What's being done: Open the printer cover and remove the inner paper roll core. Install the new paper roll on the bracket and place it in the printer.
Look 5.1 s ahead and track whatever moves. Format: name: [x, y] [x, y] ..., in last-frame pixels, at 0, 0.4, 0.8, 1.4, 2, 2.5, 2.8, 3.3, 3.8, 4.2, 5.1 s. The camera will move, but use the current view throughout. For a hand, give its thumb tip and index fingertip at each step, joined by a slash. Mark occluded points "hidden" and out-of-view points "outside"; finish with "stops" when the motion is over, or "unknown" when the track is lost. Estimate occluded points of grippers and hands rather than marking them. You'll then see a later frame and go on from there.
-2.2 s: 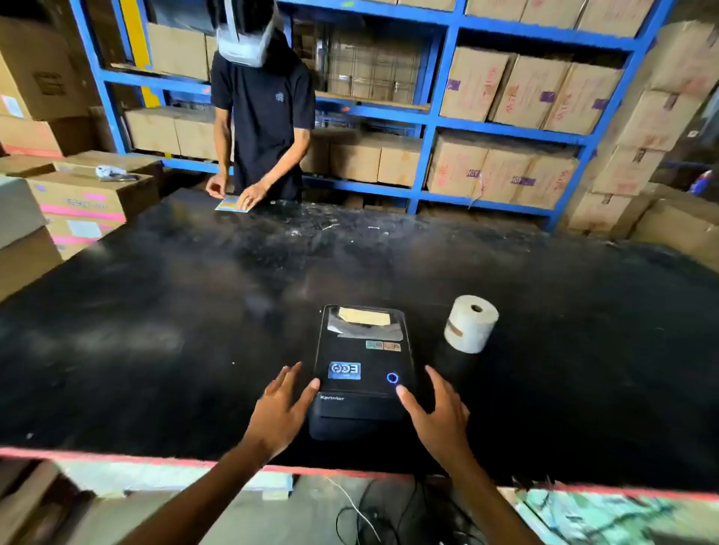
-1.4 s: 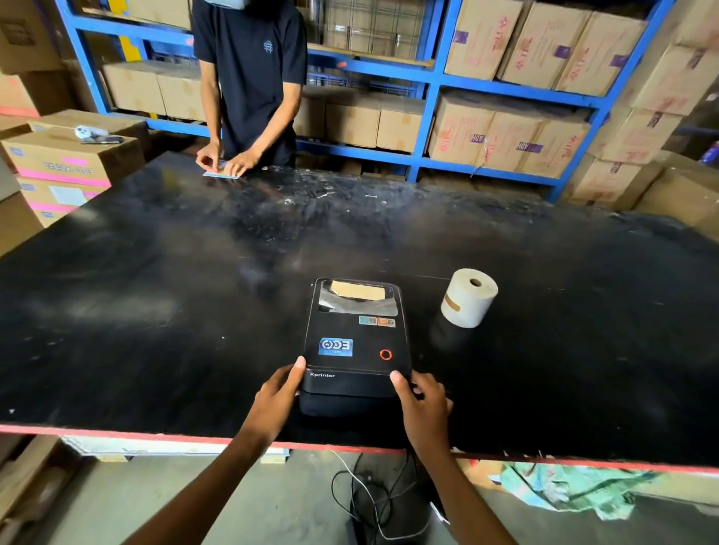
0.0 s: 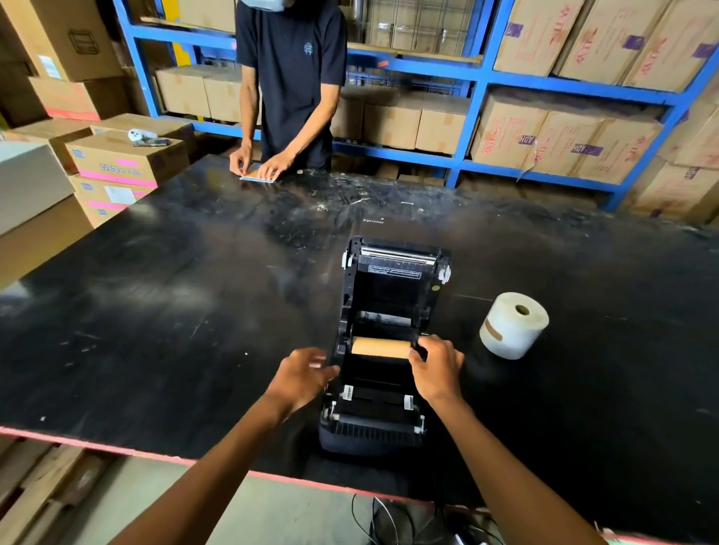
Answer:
white paper roll: [513, 326] [513, 326] [513, 326] [513, 326] [513, 326] [513, 326] [513, 326] [516, 319] [555, 284] [575, 264] [541, 294]
brown cardboard roll core: [381, 348] [430, 339] [550, 366] [545, 386] [502, 358] [514, 399] stops
black plastic roll spindle: [413, 349] [467, 339] [522, 353] [529, 378] [567, 382] [533, 416] stops
black spindle end guide plate: [349, 344] [395, 329] [502, 344] [495, 371] [500, 372] stops
strip of brown tape: [493, 330] [493, 330] [493, 330] [493, 330] [493, 330] [493, 330] [493, 330] [503, 315] [558, 269] [599, 265] [576, 366]
left hand: [337, 368]/[326, 355] [396, 346]/[394, 319] [502, 351]/[500, 331] [501, 371]/[499, 364] [477, 353]/[482, 350] [498, 406]/[489, 392] [497, 337]/[498, 341] [496, 304]/[497, 326] [553, 260]/[550, 276] [596, 249]/[579, 259] [543, 272]/[542, 286]
right hand: [412, 349]/[415, 348] [465, 333]/[463, 329] [581, 367]/[577, 363] [575, 383]/[565, 390] [584, 377]/[578, 376] [541, 405]/[541, 411] [541, 331]/[544, 319] [516, 313]/[525, 312] [588, 279]/[576, 282] [607, 260]/[593, 248] [579, 357]/[575, 364]

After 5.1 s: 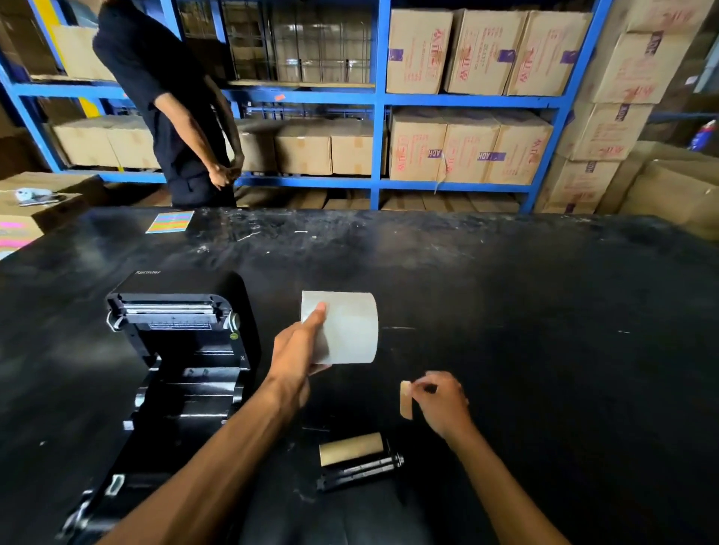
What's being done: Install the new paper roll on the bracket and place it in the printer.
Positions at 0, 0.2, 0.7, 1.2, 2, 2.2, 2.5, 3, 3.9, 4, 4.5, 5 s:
white paper roll: [340, 327] [342, 356] [333, 387] [301, 385] [328, 357] [337, 356] [355, 349] [381, 339] [382, 354] [377, 355] [337, 364] [231, 382]
black plastic roll spindle: [361, 472] [361, 472] [361, 472] [392, 397] [376, 356] [386, 355] [402, 335] [339, 327] [333, 343] [327, 345] hidden hidden
black spindle end guide plate: [327, 420] [327, 420] hidden hidden hidden hidden hidden hidden [332, 353] [328, 356] [288, 362] hidden
strip of brown tape: [406, 399] [423, 453] [424, 456] stops
left hand: [326, 305]/[337, 319] [328, 334]/[339, 347] [315, 367]/[322, 372] [272, 368]/[280, 371] [306, 340]/[317, 337] [317, 343]/[327, 336] [336, 334]/[342, 332] [330, 315]/[352, 317] [330, 352]/[340, 342] [325, 353]/[337, 338] [288, 369]/[291, 352] [169, 384]/[195, 381]
right hand: [411, 388]/[408, 396] [424, 435]/[420, 445] [386, 447]/[404, 457] [426, 384]/[434, 393] [382, 353]/[382, 340] [387, 342]/[388, 321] [380, 330]/[402, 310] [407, 318]/[395, 316] [409, 334]/[397, 331] [405, 335]/[391, 333] [366, 345]/[366, 323] [264, 363]/[278, 333]

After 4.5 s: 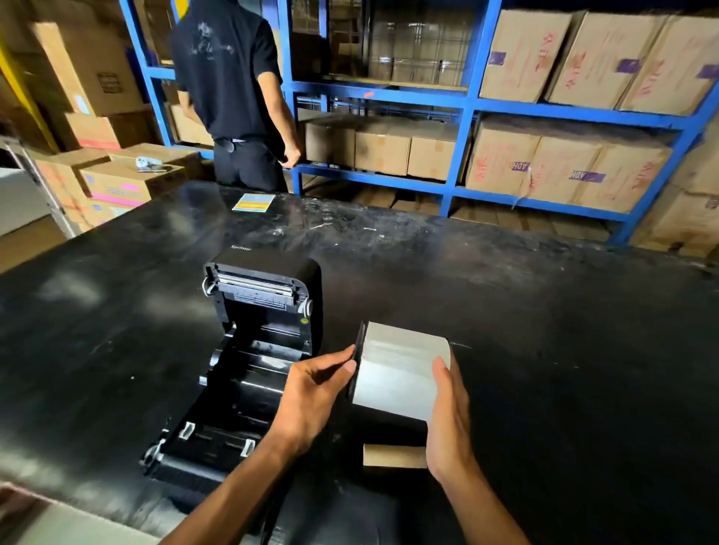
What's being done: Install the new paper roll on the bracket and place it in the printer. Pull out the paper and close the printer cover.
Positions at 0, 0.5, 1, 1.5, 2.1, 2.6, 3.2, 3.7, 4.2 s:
white paper roll: [401, 371] [301, 365] [215, 367] [235, 369] [238, 379] stops
left hand: [353, 365]/[357, 349] [248, 354]/[270, 356] [194, 360]/[207, 369] [212, 370]/[225, 362] [209, 382]/[213, 386] [207, 395]/[191, 405] [203, 396]/[187, 411] [201, 411]/[193, 423] [194, 412]/[172, 427]
right hand: [435, 359]/[436, 335] [333, 354]/[348, 328] [222, 357]/[259, 326] [247, 371]/[278, 341] [250, 392]/[281, 359] [253, 410]/[255, 427] [250, 413]/[257, 424] [249, 426]/[240, 431] [244, 430]/[246, 441]

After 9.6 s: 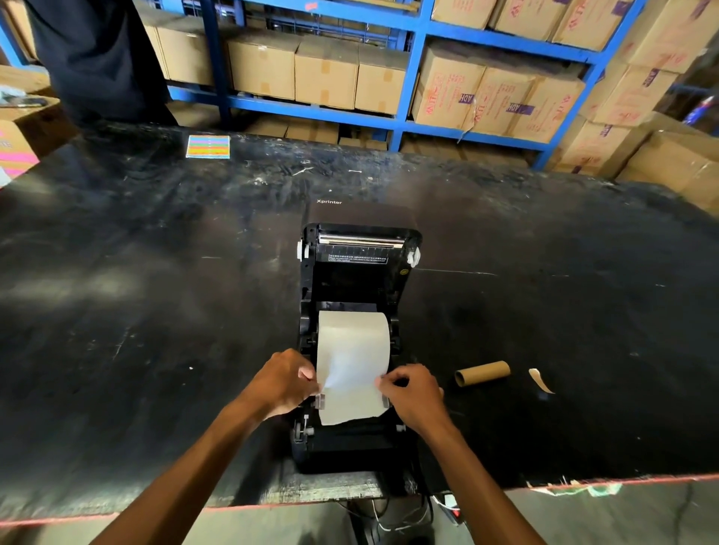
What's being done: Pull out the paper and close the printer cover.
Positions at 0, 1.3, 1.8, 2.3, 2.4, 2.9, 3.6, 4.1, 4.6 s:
black label printer cover: [357, 256] [357, 256] [357, 256] [357, 256] [357, 256] [355, 256] [357, 341] [357, 363] [357, 363]
white paper roll: [354, 347] [360, 358] [368, 373] [369, 382] [369, 377] [363, 481] stops
left hand: [321, 382]/[314, 396] [336, 439]/[340, 434] [329, 495]/[338, 487] [334, 514]/[335, 514] [310, 476]/[313, 478] [270, 417]/[304, 444] [268, 420]/[263, 413] [306, 419]/[303, 429] [297, 423]/[314, 439]
right hand: [379, 378]/[381, 394] [378, 441]/[374, 450] [389, 493]/[377, 494] [398, 516]/[375, 513] [398, 523]/[377, 512] [382, 216]/[378, 198] [383, 401]/[422, 320] [408, 406]/[426, 367] [411, 414]/[404, 406]

